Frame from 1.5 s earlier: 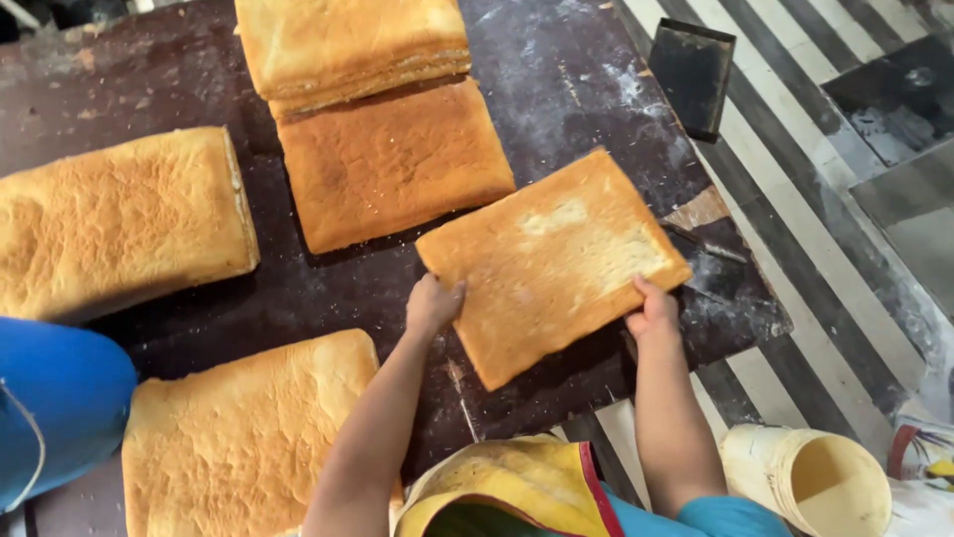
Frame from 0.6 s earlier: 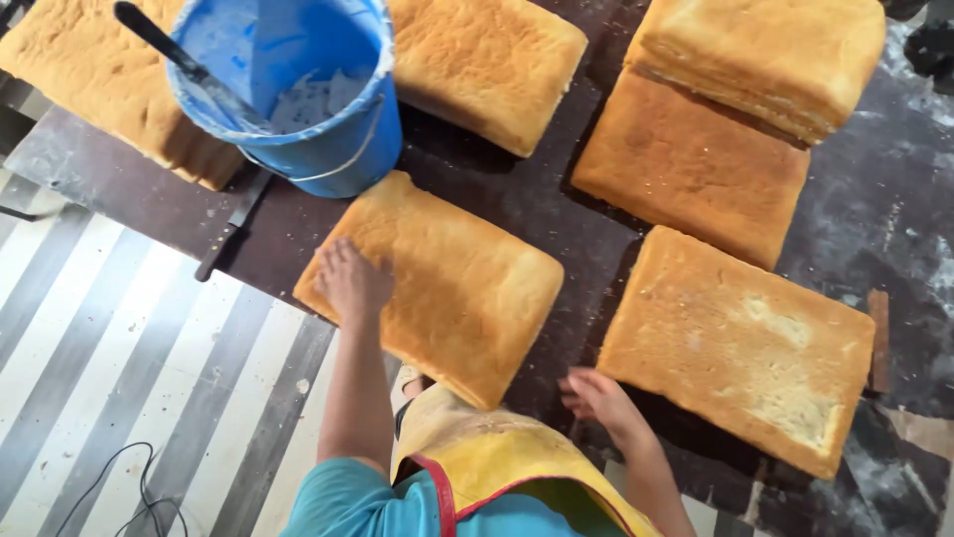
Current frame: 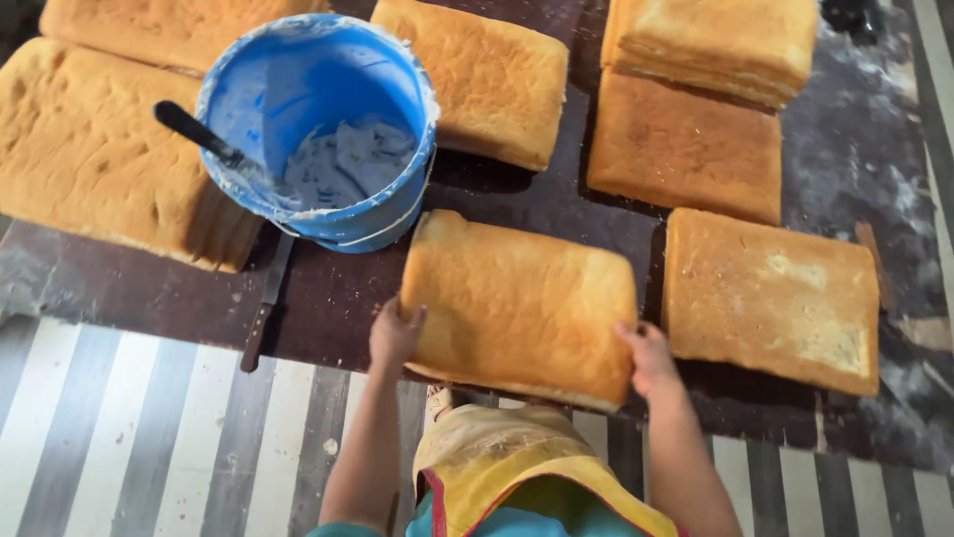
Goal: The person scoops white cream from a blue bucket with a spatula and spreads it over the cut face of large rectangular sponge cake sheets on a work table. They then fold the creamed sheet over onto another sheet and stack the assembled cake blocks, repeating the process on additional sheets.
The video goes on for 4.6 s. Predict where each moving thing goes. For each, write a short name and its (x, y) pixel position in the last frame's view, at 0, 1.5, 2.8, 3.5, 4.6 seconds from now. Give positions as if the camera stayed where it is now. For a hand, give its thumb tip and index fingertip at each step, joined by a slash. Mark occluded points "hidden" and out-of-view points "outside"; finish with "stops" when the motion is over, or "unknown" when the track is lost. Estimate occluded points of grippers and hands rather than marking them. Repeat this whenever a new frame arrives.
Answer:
cake sheet with a dark spot: (516, 319) (549, 292) stops
floppy cake sheet with golden crust and white cut face: (519, 306) (585, 118) stops
blue bucket of cream: (320, 131) (320, 131) (338, 162) (315, 237) (302, 271)
long metal spatula with black handle: (231, 157) (231, 157) (265, 147) (209, 234) (316, 344)
left hand: (426, 307)/(408, 298) (501, 280)/(481, 242) (216, 140)/(220, 146) (161, 285)/(160, 281) (287, 413)/(300, 419)
right hand: (618, 321)/(618, 318) (564, 289)/(593, 253) (361, 221)/(369, 201) (368, 235)/(377, 234) (392, 263)/(397, 264)

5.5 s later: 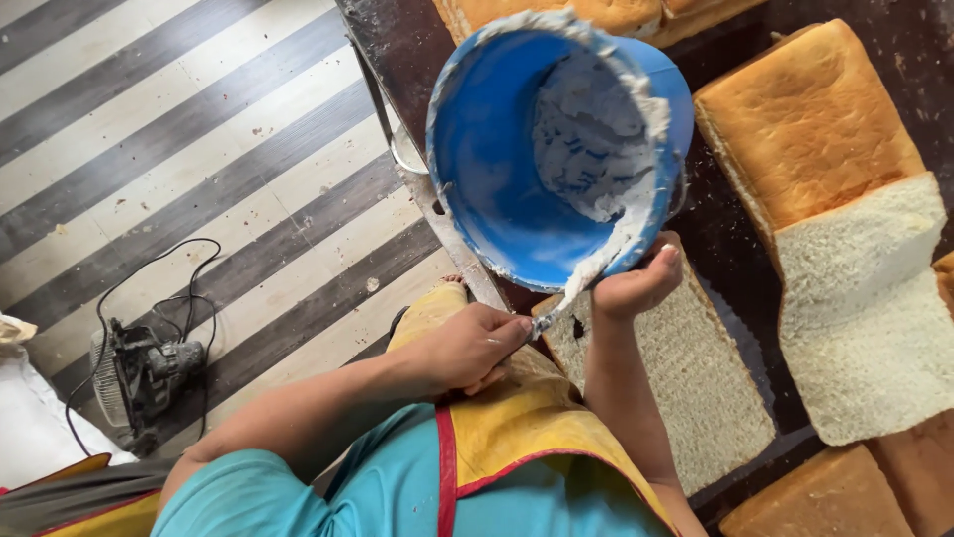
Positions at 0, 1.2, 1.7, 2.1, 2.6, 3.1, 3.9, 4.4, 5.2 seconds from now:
blue bucket of cream: (555, 152) (677, 115) (677, 115) (677, 115) (677, 115) (669, 121) (584, 185) (583, 189) (714, 118)
long metal spatula with black handle: (578, 286) (706, 394) (640, 354) (616, 328) (517, 262) (531, 178) (553, 186) (603, 221) (625, 298)
left hand: (529, 320)/(520, 360) (614, 352)/(642, 348) (560, 283)/(593, 286) (548, 292)/(560, 286) (454, 229)/(457, 230) (382, 201)/(405, 181) (488, 222)/(487, 209) (540, 254)/(542, 261) (504, 297)/(535, 284)
right hand: (678, 248)/(641, 251) (705, 489)/(703, 495) (649, 474)/(687, 496) (643, 463)/(681, 485) (662, 434)/(667, 444) (678, 236)/(686, 230) (647, 298)/(666, 271) (657, 297)/(674, 274) (886, 384)/(891, 387)

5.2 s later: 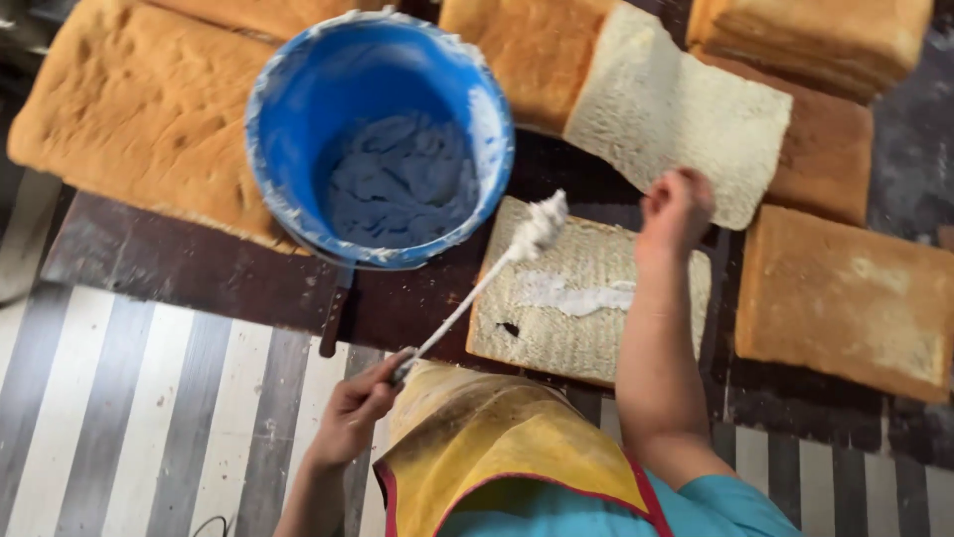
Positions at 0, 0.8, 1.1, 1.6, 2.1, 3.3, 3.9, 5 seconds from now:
blue bucket of cream: (380, 140) (380, 140) (376, 144) (359, 224) (367, 242) (400, 125) stops
long metal spatula with black handle: (477, 291) (374, 310) (271, 250) (293, 248) (411, 293) (514, 255) (498, 317) (707, 349)
left hand: (392, 387)/(408, 351) (244, 401)/(264, 367) (183, 412)/(189, 351) (272, 340)/(270, 327) (403, 358)/(402, 355) (440, 353)/(444, 316) (428, 354)/(440, 330) (666, 397)/(661, 376)
right hand: (667, 173)/(672, 171) (581, 228)/(580, 215) (466, 199)/(470, 197) (462, 293)/(458, 264) (467, 312)/(461, 289) (482, 302)/(485, 298) (670, 398)/(689, 384) (694, 406)/(750, 365)

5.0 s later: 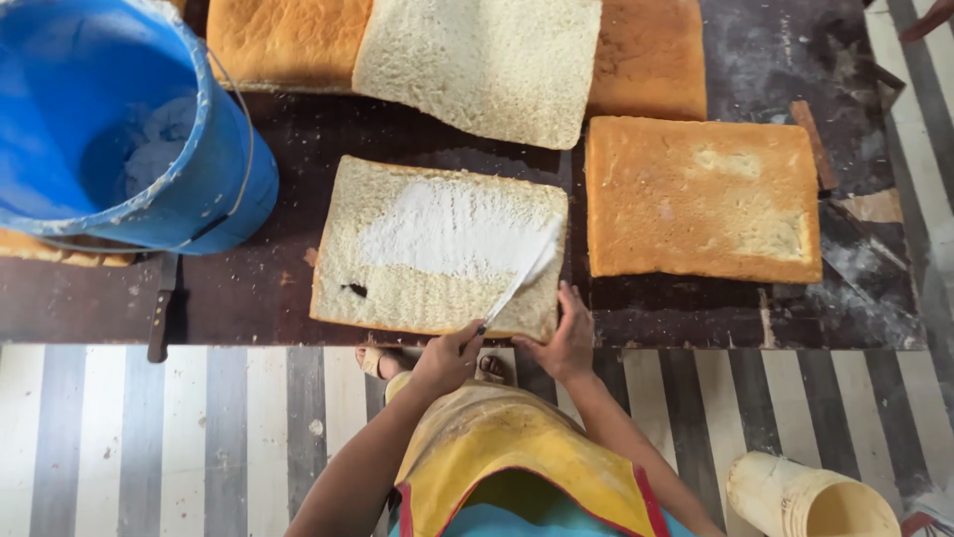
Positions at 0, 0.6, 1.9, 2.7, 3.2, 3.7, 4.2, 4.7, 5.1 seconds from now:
long metal spatula with black handle: (514, 283) (463, 253) (519, 320) (497, 304) (441, 291) (445, 363) (488, 324) (418, 381) (423, 312)
left hand: (476, 341)/(477, 321) (448, 312)/(447, 294) (465, 373)/(472, 352) (454, 362)/(456, 344) (405, 356)/(406, 339) (382, 413)/(390, 393) (433, 382)/(438, 368) (358, 450)/(365, 425) (385, 388)/(386, 366)
right hand: (511, 345)/(558, 290) (531, 329)/(562, 296) (569, 345)/(584, 354) (622, 330)/(621, 351) (626, 326)/(619, 346) (562, 343)/(577, 331) (550, 345)/(571, 338) (547, 342)/(568, 336) (545, 340)/(565, 331)

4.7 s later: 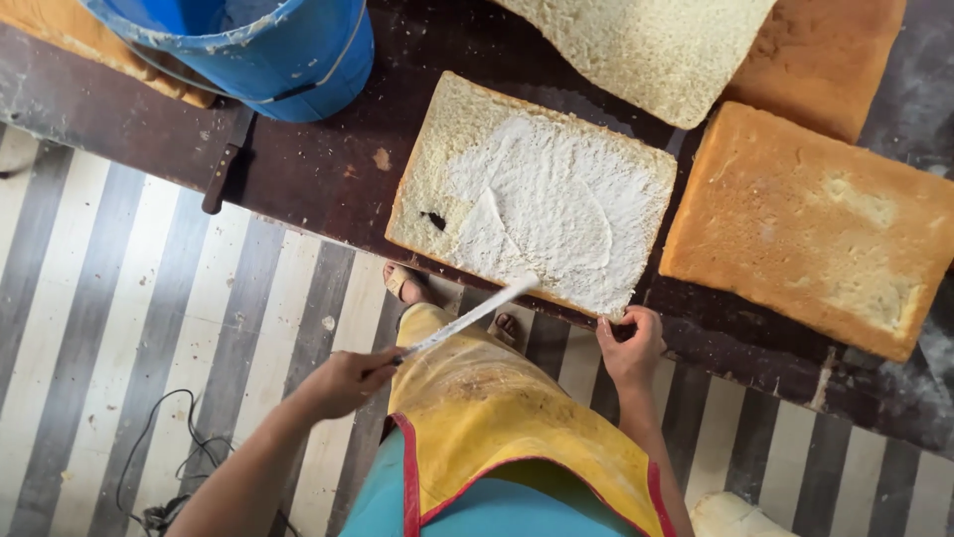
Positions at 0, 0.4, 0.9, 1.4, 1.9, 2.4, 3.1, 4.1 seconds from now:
long metal spatula with black handle: (462, 321) (486, 255) (539, 251) (504, 218) (401, 141) (359, 125) outside (271, 94)
left hand: (391, 370)/(400, 348) (430, 319)/(434, 297) (481, 311)/(488, 292) (449, 282)/(453, 260) (376, 208)/(371, 187) (335, 186)/(326, 170) (52, 5)/(51, 6) (199, 210)/(197, 178)
right hand: (600, 321)/(626, 322) (599, 318)/(624, 315) (661, 331)/(653, 331) (647, 334)/(654, 330) (624, 318)/(634, 321) (617, 299)/(624, 305) (641, 282)/(633, 298) (612, 290)/(611, 305)

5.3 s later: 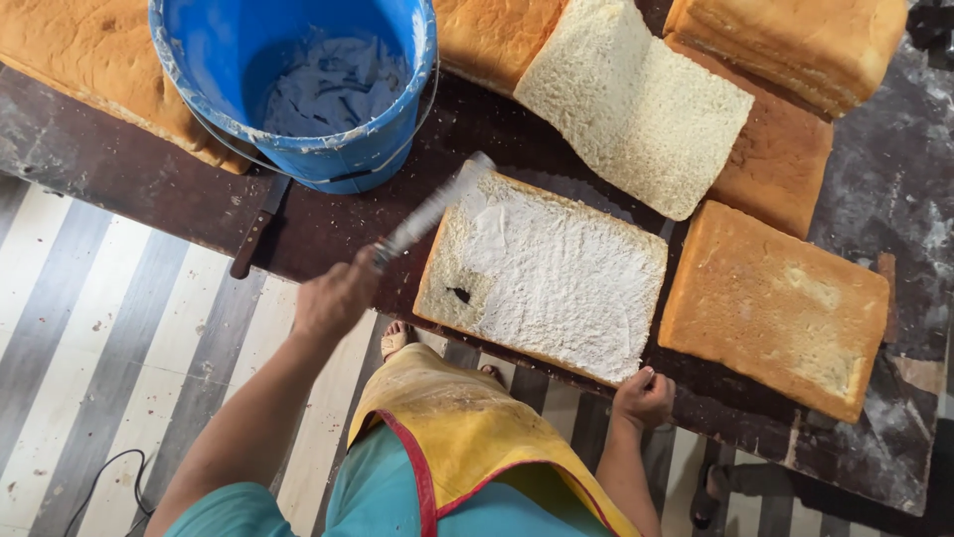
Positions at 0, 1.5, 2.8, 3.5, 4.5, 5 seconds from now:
long metal spatula with black handle: (425, 216) (396, 230) (368, 89) (423, 292) (426, 383) (323, 314)
left hand: (371, 273)/(365, 251) (359, 294)/(353, 270) (353, 105)/(318, 111) (369, 346)/(368, 356) (354, 407)/(365, 392) (258, 368)/(266, 360)
right hand: (647, 366)/(645, 379) (653, 362)/(651, 375) (670, 362)/(666, 372) (667, 376)/(666, 389) (670, 380)/(668, 395) (667, 382)/(663, 399)

